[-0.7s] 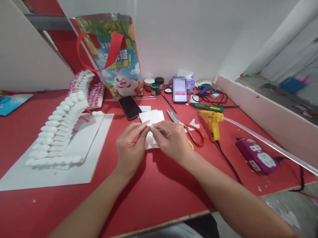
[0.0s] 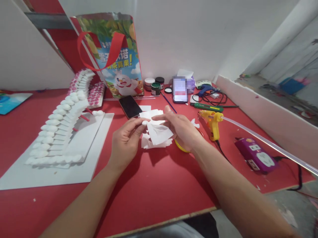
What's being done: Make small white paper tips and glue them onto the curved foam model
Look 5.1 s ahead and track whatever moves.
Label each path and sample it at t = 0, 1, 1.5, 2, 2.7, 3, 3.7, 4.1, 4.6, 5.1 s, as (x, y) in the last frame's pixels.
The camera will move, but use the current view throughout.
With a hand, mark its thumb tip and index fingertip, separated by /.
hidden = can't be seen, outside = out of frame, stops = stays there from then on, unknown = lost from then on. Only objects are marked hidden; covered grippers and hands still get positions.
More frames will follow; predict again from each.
left hand: (146, 125)/(150, 122) (150, 127)/(151, 123) (152, 129)/(155, 122) (148, 126)/(150, 121) (148, 126)/(150, 121) (150, 127)/(151, 122) (152, 130)/(153, 125) (150, 128)/(153, 122) (150, 128)/(152, 122) (149, 126)/(147, 122)
right hand: (160, 109)/(151, 123) (151, 125)/(153, 136) (154, 126)/(152, 134) (148, 125)/(150, 134) (149, 125)/(145, 126) (153, 126)/(156, 131) (154, 130)/(154, 136) (151, 128)/(155, 130) (151, 129)/(154, 133) (154, 124)/(158, 115)

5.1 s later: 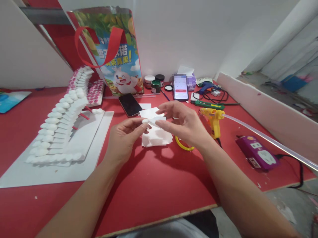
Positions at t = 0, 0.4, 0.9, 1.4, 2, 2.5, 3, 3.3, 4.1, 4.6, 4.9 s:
left hand: (150, 123)/(148, 120) (150, 124)/(149, 122) (153, 128)/(154, 124) (155, 128)/(153, 123) (151, 127)/(153, 121) (152, 128)/(154, 123) (149, 123)/(149, 121) (151, 125)/(152, 122) (150, 125)/(151, 122) (152, 125)/(151, 122) (152, 127)/(153, 120)
right hand: (155, 122)/(159, 113) (157, 123)/(160, 129) (154, 121)/(152, 134) (153, 127)/(152, 126) (155, 126)/(158, 135) (157, 126)/(157, 133) (160, 111)/(153, 120) (156, 119)/(150, 123) (152, 126)/(145, 126) (153, 126)/(154, 132) (155, 125)/(157, 135)

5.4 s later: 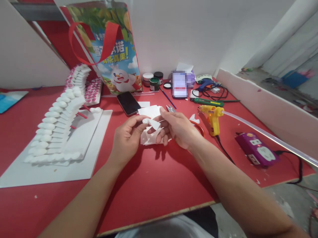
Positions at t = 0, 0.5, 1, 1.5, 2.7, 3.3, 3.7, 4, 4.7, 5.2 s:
right hand: (156, 108)/(154, 122) (149, 118)/(152, 126) (152, 124)/(156, 127) (155, 127)/(155, 131) (152, 125)/(156, 128) (151, 115)/(151, 125) (149, 120)/(153, 125) (146, 124)/(154, 126) (154, 124)/(157, 129) (151, 126)/(153, 128)

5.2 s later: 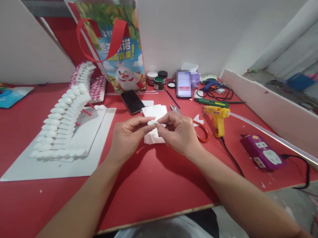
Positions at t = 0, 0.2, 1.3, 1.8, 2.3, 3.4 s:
small white rolled paper tip: (152, 123) (150, 122) (156, 127) (153, 121) (148, 121) (153, 125)
left hand: (156, 125)/(154, 119) (155, 124)/(153, 119) (159, 130)/(164, 125) (156, 122)/(156, 119) (152, 122)/(153, 123) (157, 127)/(156, 125)
right hand: (156, 125)/(158, 127) (157, 126)/(157, 130) (163, 127)/(160, 132) (155, 128)/(162, 123) (160, 122)/(162, 119) (156, 124)/(159, 127)

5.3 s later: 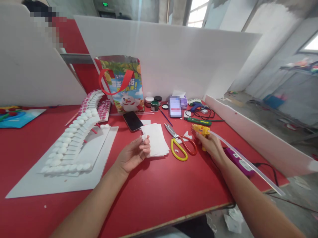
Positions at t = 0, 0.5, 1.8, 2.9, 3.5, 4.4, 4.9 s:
yellow hot glue gun: hidden (184, 126) (169, 139) (171, 138) (170, 138) (172, 137) (183, 132)

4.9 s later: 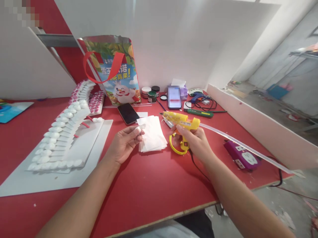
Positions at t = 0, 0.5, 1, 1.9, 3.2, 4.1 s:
small white rolled paper tip: (140, 128) (142, 132) (141, 133) (146, 136) (145, 134) (144, 134)
yellow hot glue gun: (183, 124) (206, 122) (204, 123) stops
left hand: (142, 129)/(141, 128) (147, 133)/(144, 130) (146, 134)/(142, 131) (152, 139)/(148, 136) (151, 136)/(145, 134) (152, 137)/(144, 135)
right hand: (177, 125)/(174, 133) (198, 122)/(204, 131) (201, 138)/(207, 133) (151, 134)/(152, 136) (157, 138)/(146, 137) (158, 143)/(145, 137)

